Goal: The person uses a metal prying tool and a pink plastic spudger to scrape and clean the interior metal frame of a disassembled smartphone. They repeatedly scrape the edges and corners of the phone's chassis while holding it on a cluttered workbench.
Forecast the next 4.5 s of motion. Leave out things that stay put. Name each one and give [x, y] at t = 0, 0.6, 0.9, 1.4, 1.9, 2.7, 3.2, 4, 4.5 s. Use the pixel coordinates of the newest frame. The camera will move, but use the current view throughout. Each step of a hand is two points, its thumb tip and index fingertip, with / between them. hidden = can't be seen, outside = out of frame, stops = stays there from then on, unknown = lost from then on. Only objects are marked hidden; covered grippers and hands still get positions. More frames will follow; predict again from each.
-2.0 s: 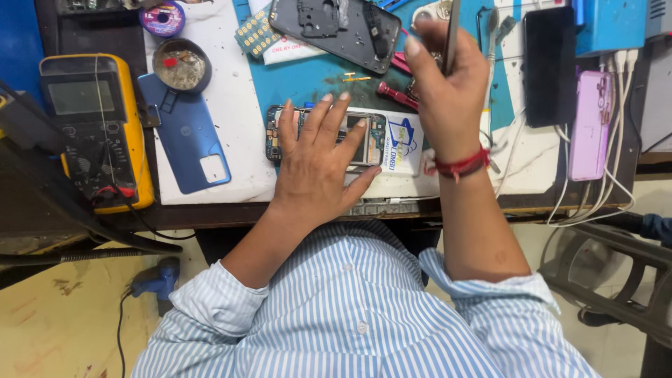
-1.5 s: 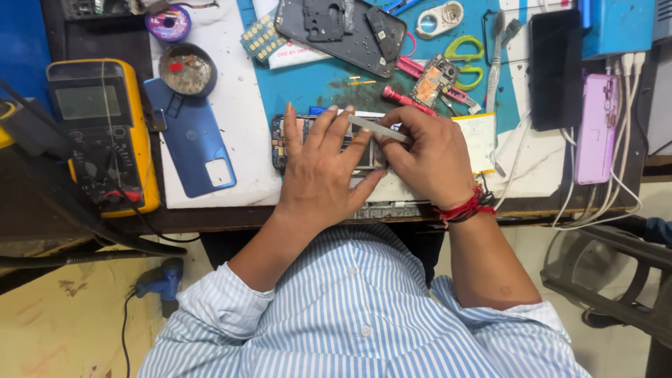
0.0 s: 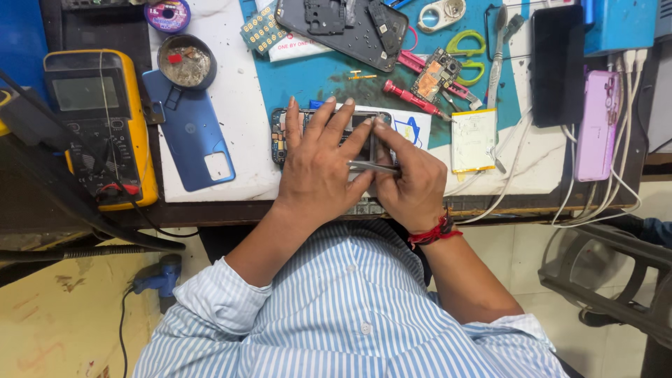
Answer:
metal tweezers: [376, 168] [430, 161] [469, 170] [410, 196] [388, 214] [395, 226] [454, 158] [403, 101] [445, 126]
smartphone metal chassis: [331, 138] [328, 137] [328, 137] hidden hidden [290, 135] [294, 137] [296, 156] [278, 148]
phone display panel with flex cable: hidden hidden hidden [291, 113] [287, 120] [293, 126] [343, 91] [355, 108] [369, 99]
left hand: [371, 174]/[365, 122] [380, 167]/[371, 104] [372, 171]/[364, 93] [227, 83]/[304, 57] [220, 97]/[292, 60] [228, 112]/[285, 80] [231, 114]/[287, 75] [249, 132]/[307, 108] [234, 142]/[280, 96]
right hand: [389, 159]/[381, 125] [405, 145]/[415, 130] [454, 155]/[441, 141] [385, 194]/[385, 168] [358, 211]/[356, 192] [360, 204]/[366, 193] [430, 146]/[434, 128] [370, 113]/[380, 77] [401, 118]/[411, 108]

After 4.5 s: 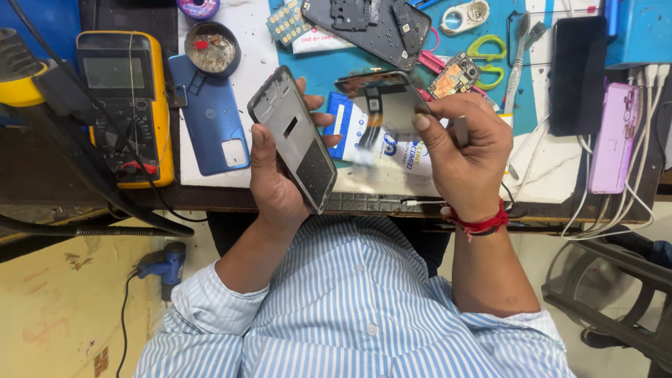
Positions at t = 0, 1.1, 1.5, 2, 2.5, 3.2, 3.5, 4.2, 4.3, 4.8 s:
metal tweezers: [460, 128] [403, 179] [407, 170] [509, 127] [394, 114] [391, 125] [376, 171] [400, 108] [399, 109] [401, 117]
smartphone metal chassis: [293, 140] [338, 129] [362, 141] [374, 136] [359, 135] [356, 138] [378, 131] [360, 137] stops
phone display panel with flex cable: [386, 97] [569, 53] stops
left hand: [251, 129]/[298, 89] [295, 130]/[328, 82] [298, 158]/[318, 94] [397, 201]/[393, 151] [408, 206]/[396, 144] [415, 216]/[400, 150] [412, 213]/[407, 153] [416, 225]/[399, 146] stops
right hand: [416, 118]/[427, 108] [377, 197]/[398, 144] [387, 199]/[401, 139] [474, 111]/[442, 113] [354, 114]/[355, 95] [353, 115]/[352, 100] [344, 160]/[334, 145] [357, 107]/[357, 96] [357, 107]/[355, 95] [366, 106]/[365, 94]

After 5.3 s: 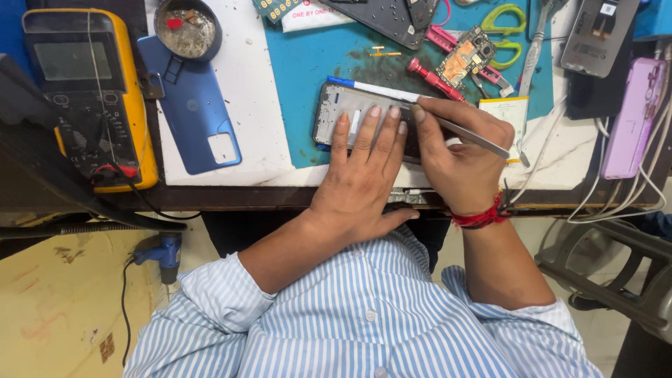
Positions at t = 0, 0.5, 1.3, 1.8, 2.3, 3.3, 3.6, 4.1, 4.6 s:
metal tweezers: [457, 128] [515, 162] [445, 192] [446, 194] [443, 193] [442, 191] [427, 174] [442, 192] [446, 203]
smartphone metal chassis: [373, 123] [373, 123] [344, 115] [345, 116] [346, 116] [346, 115] [343, 114] [351, 119] [345, 126]
left hand: [414, 216]/[398, 125] [420, 189]/[395, 124] [390, 175]/[380, 130] [389, 178]/[381, 134] [391, 178]/[382, 134] [392, 178]/[383, 134] [389, 180]/[383, 133] [392, 179]/[384, 134] [391, 185]/[381, 145]
right hand: [421, 107]/[425, 97] [482, 142]/[497, 121] [423, 165]/[424, 154] [426, 169]/[428, 158] [425, 170]/[427, 160] [420, 166]/[421, 155] [401, 144]/[399, 129] [421, 163]/[421, 151] [425, 173]/[425, 162]

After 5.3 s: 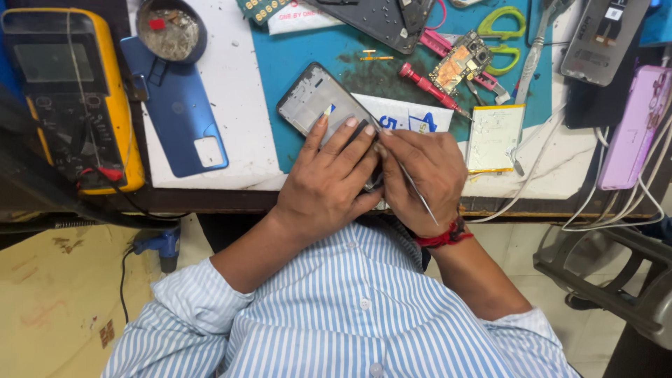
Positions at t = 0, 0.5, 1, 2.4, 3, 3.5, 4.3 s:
metal tweezers: [410, 181] [405, 168] [408, 165] [383, 92] [359, 99] [382, 75] [394, 128]
right hand: [387, 152]/[387, 134] [377, 136]/[374, 119] [378, 134]/[373, 114] [334, 81]/[334, 67] [317, 98]/[309, 81] [331, 68]/[328, 53] [369, 111]/[365, 100]

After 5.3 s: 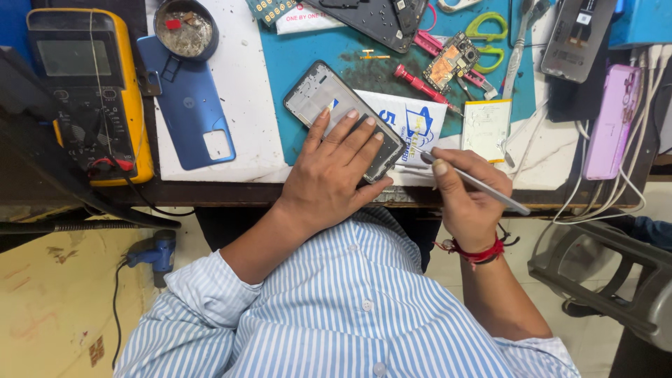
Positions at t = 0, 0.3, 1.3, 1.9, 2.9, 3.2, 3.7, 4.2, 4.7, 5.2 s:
metal tweezers: [475, 183] [456, 196] [496, 205] [443, 176] [440, 179] [438, 192] [432, 197] [431, 198] [429, 195] [414, 164]
smartphone metal chassis: [344, 122] [341, 120] [349, 125] [332, 126] [348, 107] [343, 112] [338, 118] stops
left hand: [388, 182]/[377, 136] [385, 188]/[384, 150] [373, 177]/[368, 78] [312, 133]/[289, 98] [365, 165]/[350, 108] [384, 181]/[379, 130] [381, 180]/[374, 136] stops
right hand: [438, 163]/[435, 150] [421, 190]/[416, 176] [481, 191]/[472, 174] [418, 166]/[454, 133] [427, 169]/[436, 145] [423, 174]/[427, 160] [419, 179]/[421, 165] [421, 181]/[421, 167] [417, 176]/[418, 167] [394, 145]/[394, 132]

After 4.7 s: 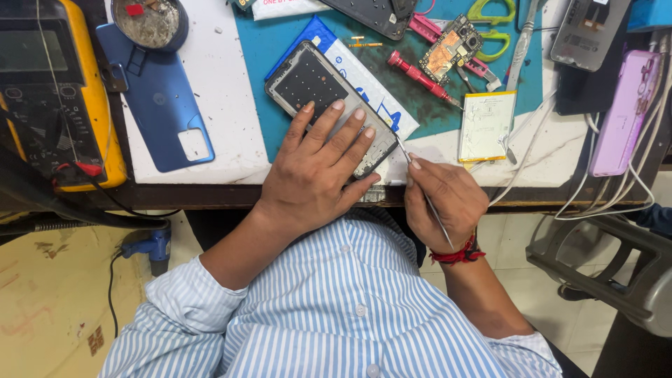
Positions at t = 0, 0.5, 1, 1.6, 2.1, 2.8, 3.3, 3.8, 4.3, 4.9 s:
metal tweezers: [425, 193] [410, 161] [391, 135] [398, 71] [410, 59] [484, 184] [441, 180] [397, 100] [457, 158] [382, 86]
smartphone metal chassis: [331, 109] [334, 109] [337, 103] [344, 104] [346, 101] [337, 107] [337, 106] [338, 102] [345, 105] [335, 107]
left hand: [375, 177]/[369, 131] [378, 180]/[372, 130] [383, 181]/[374, 134] [388, 183]/[383, 134] [390, 189]/[382, 133] [358, 243]/[331, 222] [381, 174]/[366, 123] [385, 176]/[371, 125] [388, 177]/[373, 126] [396, 183]/[372, 125]
right hand: [413, 172]/[413, 164] [389, 140]/[388, 127] [367, 111]/[362, 92] [361, 61]/[358, 43] [386, 42]/[383, 25] [455, 178]/[442, 159] [421, 164]/[420, 152] [364, 82]/[362, 70] [422, 136]/[422, 128] [343, 76]/[340, 63]

